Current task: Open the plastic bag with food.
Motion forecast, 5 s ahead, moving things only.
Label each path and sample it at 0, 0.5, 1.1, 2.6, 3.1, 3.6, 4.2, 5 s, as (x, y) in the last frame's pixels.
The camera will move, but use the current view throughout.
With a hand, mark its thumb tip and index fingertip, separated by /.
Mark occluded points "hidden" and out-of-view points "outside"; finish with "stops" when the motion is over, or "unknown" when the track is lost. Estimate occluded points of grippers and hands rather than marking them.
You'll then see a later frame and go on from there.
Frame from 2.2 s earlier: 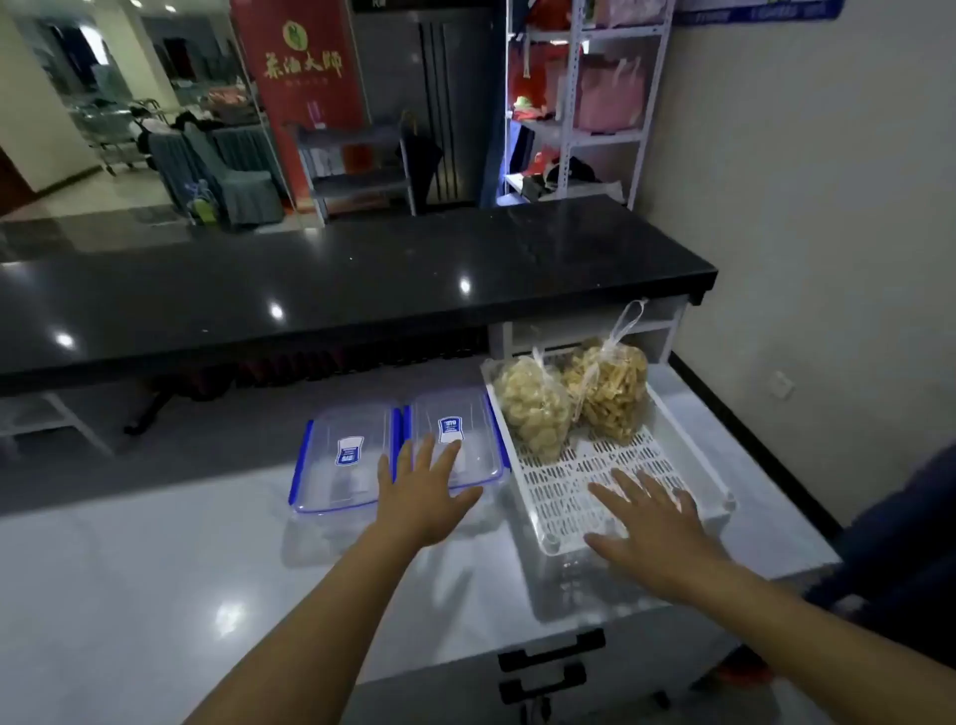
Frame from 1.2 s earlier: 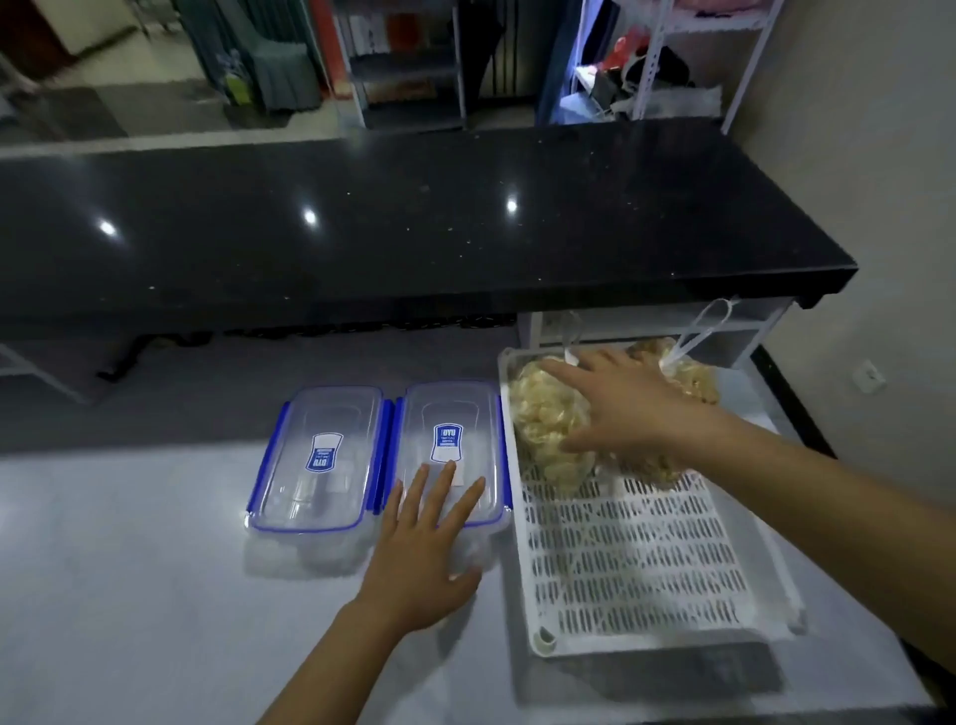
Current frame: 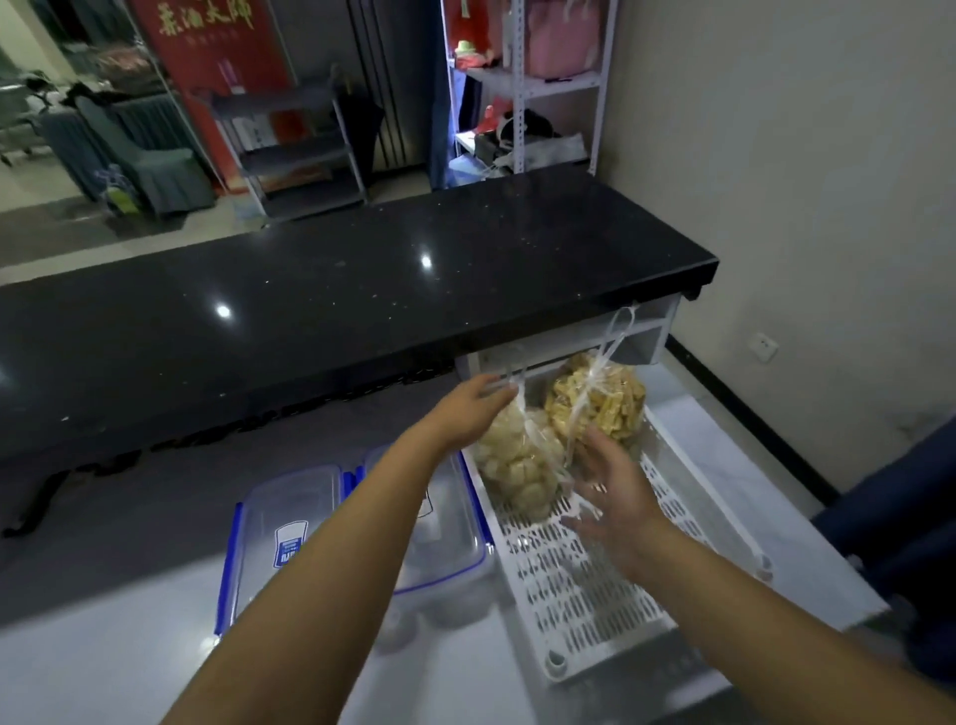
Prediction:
plastic bag of white food chunks: (518, 456) (546, 486) (600, 519) (628, 566) (634, 534) (647, 553) (672, 530) (673, 532)
left hand: (516, 388)/(502, 377) (544, 393)/(533, 422) (591, 462)/(574, 448) (600, 512)/(607, 510) (609, 538)/(608, 528) (661, 517)/(653, 512) (651, 502)/(647, 508) (653, 487)/(668, 471)
right hand: (578, 426)/(559, 431) (607, 425)/(566, 452) (649, 425)/(608, 441) (630, 499)/(621, 500) (679, 486)/(670, 483) (666, 504)/(651, 504) (733, 452)/(711, 448) (713, 453)/(688, 452)

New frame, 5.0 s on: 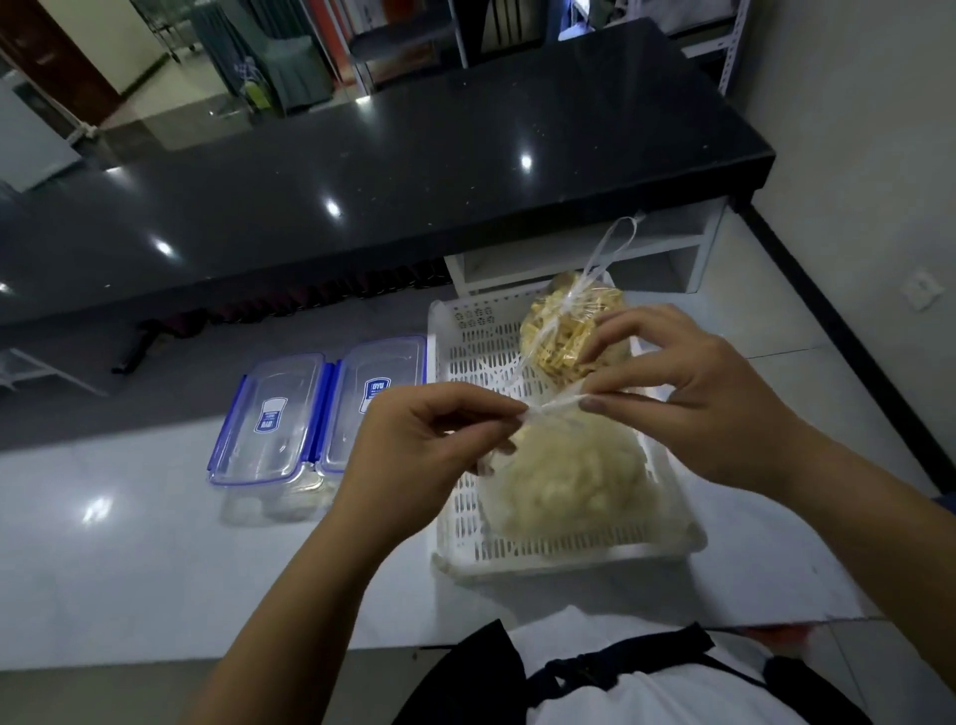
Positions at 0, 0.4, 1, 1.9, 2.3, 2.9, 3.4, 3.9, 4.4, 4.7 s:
plastic bag of white food chunks: (568, 475) (579, 478) (572, 455) (556, 480) stops
plastic bag of yellow food sticks: (571, 329) (571, 329) (571, 329) (571, 329) (571, 329) (573, 336) (570, 348) (542, 378) (537, 379) (528, 358)
left hand: (508, 422)/(522, 408) (443, 447)/(436, 396) (346, 360)/(403, 295) (337, 412)/(419, 342) (305, 367)/(404, 338) (534, 310)/(541, 285) (544, 303)/(551, 302) (473, 371)/(477, 364) (519, 328)/(529, 319) (465, 304)/(466, 278)
right hand: (580, 396)/(570, 392) (656, 432)/(663, 436) (732, 252)/(707, 243) (786, 327)/(654, 342) (800, 360)/(717, 399) (581, 325)/(585, 291) (570, 312)/(564, 311) (575, 338)/(571, 332) (535, 330)/(531, 331) (569, 304)/(576, 306)

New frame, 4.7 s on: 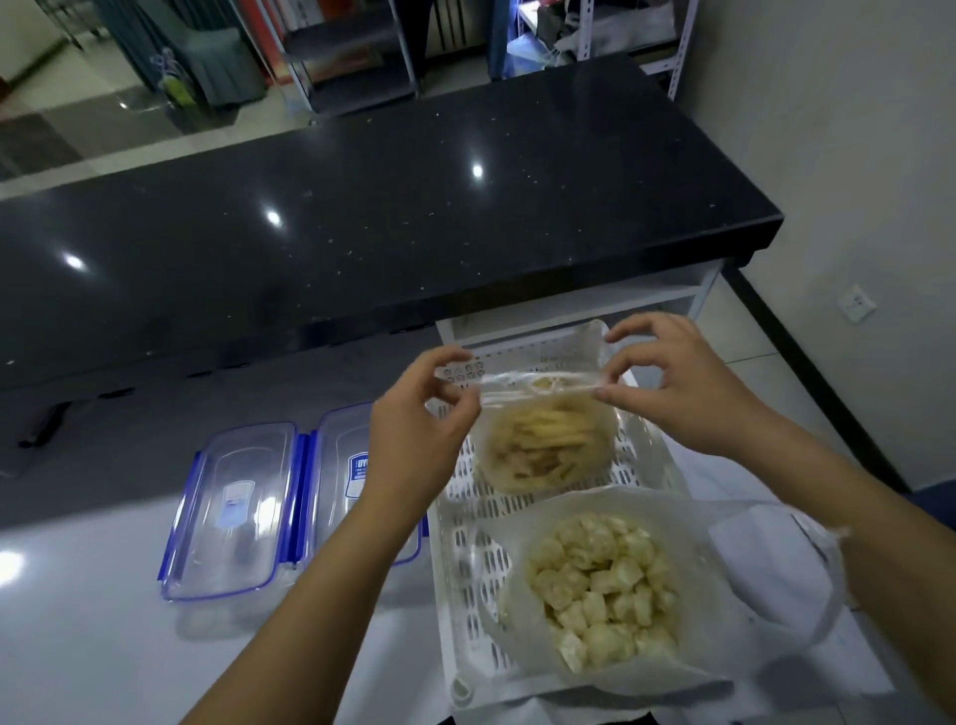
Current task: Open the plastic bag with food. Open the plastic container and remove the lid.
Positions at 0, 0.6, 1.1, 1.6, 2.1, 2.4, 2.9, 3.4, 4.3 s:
plastic bag of yellow food sticks: (544, 439) (542, 427) (539, 426) (533, 428) (530, 425) (535, 417) (542, 415) stops
left hand: (476, 388)/(477, 361) (460, 384)/(462, 393) (485, 351)/(471, 287) (387, 332)/(441, 316) (367, 342)/(416, 308) (283, 282)/(335, 230) (389, 264)/(430, 236) (385, 394)/(373, 294) (194, 649)/(143, 578)
right hand: (592, 385)/(600, 387) (651, 338)/(625, 333) (667, 332)/(660, 330) (671, 259)/(672, 285) (595, 273)/(574, 319) (730, 164)/(615, 217) (688, 167)/(606, 258) (620, 276)/(585, 202) (227, 705)/(220, 578)

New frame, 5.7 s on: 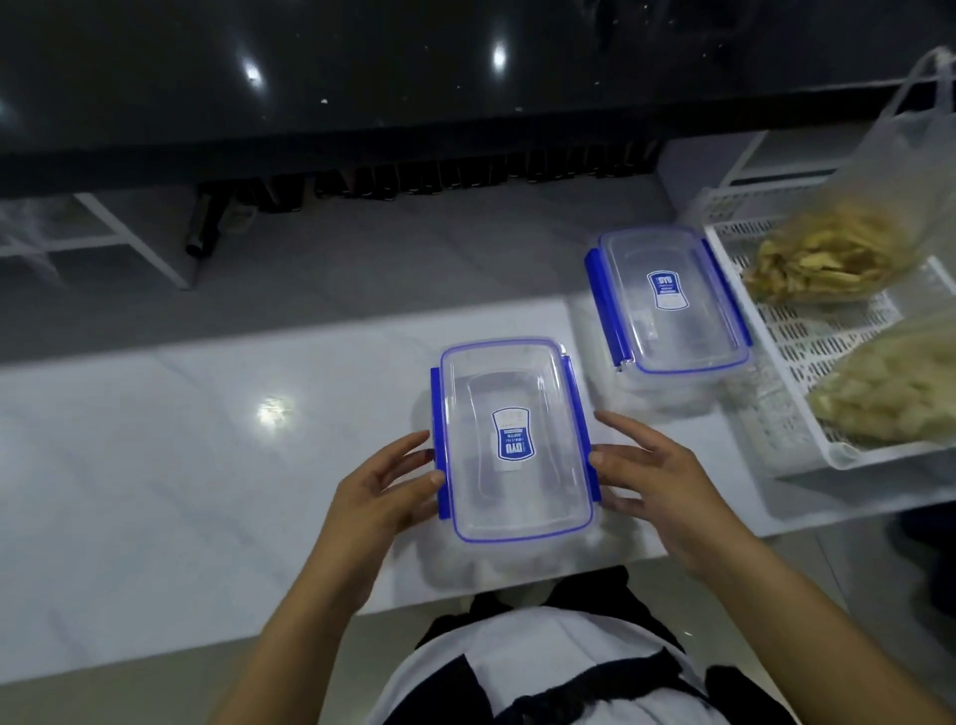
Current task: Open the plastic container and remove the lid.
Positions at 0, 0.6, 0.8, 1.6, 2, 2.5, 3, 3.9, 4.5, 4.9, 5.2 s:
clear container with blue latches: (514, 453) (515, 452) (370, 417) stops
clear lid with blue rim: (514, 437) (515, 435) (516, 437) (398, 420) (374, 410) (313, 392) (5, 461) (65, 471) stops
clear container with blue latches: (666, 314) (666, 314) (666, 314) (666, 314) (666, 314) (666, 314) (666, 314) (666, 314) (666, 314) (666, 314) (610, 399)
clear lid with blue rim: (668, 294) (668, 294) (668, 294) (668, 294) (668, 294) (668, 294) (668, 294) (668, 294) (668, 294) (668, 294) (608, 382)
left hand: (441, 473)/(431, 432) (428, 476)/(424, 437) (427, 479)/(400, 421) (393, 529)/(350, 425) (368, 520)/(323, 416) (313, 496)/(252, 404) outside (62, 586)/outside (465, 552)/(450, 443) (608, 459)/(546, 363) (590, 429)/(561, 389)
right hand: (589, 457)/(591, 414) (605, 465)/(595, 427) (613, 453)/(620, 406) (429, 518)/(439, 413) (406, 512)/(409, 418) (310, 502)/(355, 398) outside (60, 590)/(96, 498) (613, 406)/(657, 344) (619, 398)/(650, 324) (580, 508)/(605, 417)

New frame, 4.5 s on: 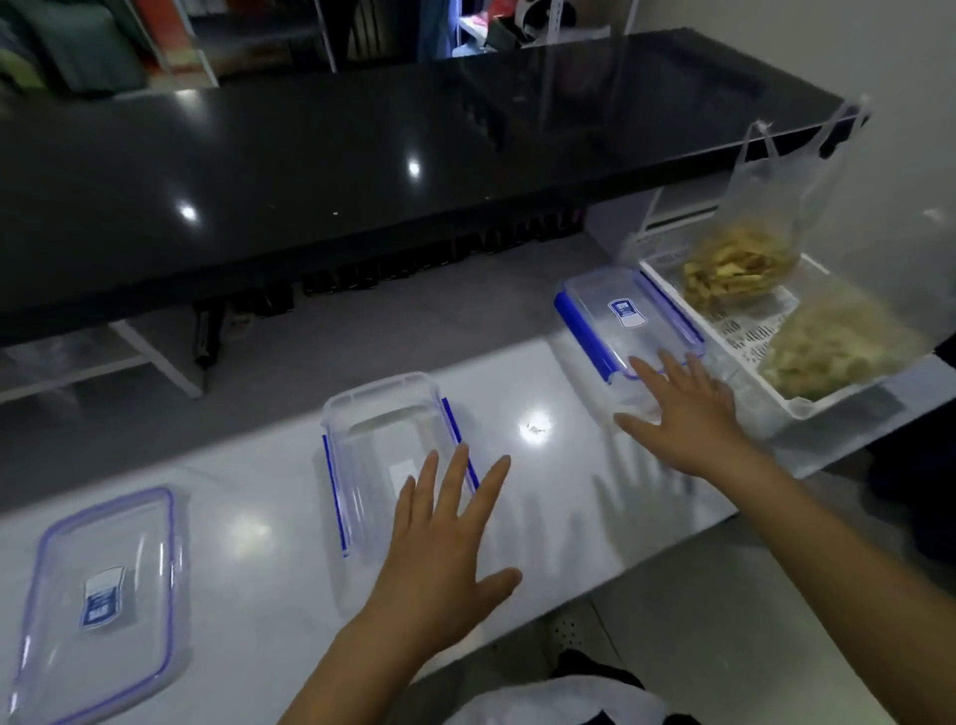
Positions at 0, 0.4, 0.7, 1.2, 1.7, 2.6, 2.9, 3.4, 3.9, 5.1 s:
clear container with blue latches: (627, 332) (627, 332) (604, 412) (597, 436) (599, 444) (586, 398) stops
clear lid with blue rim: (627, 315) (627, 315) (606, 396) (601, 417) (604, 425) (595, 378) (598, 378) (608, 364) (361, 441) (40, 613)
left hand: (536, 559)/(506, 456) (631, 445)/(560, 379) (605, 430)/(571, 405) (586, 472)/(562, 445) (570, 494)/(550, 463) (622, 457)/(571, 392) (623, 458)/(569, 393) (629, 455)/(588, 381) (411, 575)/(306, 488) outside/(10, 639)
right hand: (616, 410)/(634, 353) (617, 404)/(623, 340) (616, 504)/(613, 421) (693, 440)/(684, 425) (708, 448)/(690, 434) (652, 445)/(637, 371) (653, 446)/(641, 372) (657, 442)/(654, 365) (438, 540)/(414, 445) (129, 697)/(123, 607)

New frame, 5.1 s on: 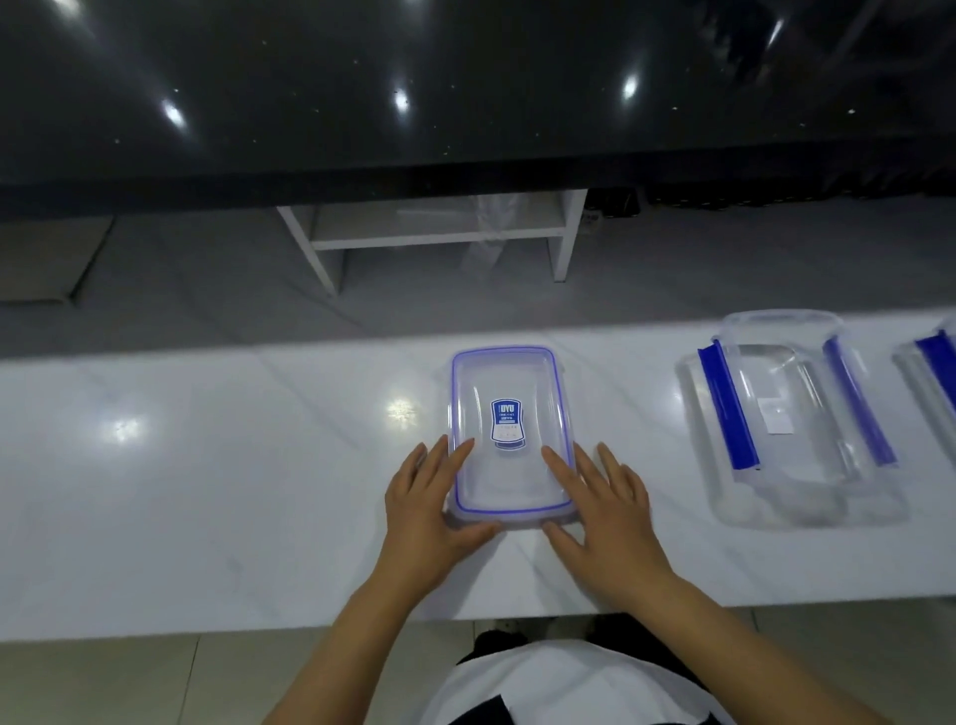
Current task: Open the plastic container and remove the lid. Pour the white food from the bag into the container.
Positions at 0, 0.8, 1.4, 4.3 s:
left hand: (504, 521)/(464, 439) (522, 530)/(474, 430) outside outside
right hand: (543, 516)/(551, 445) (559, 532)/(579, 449) outside outside

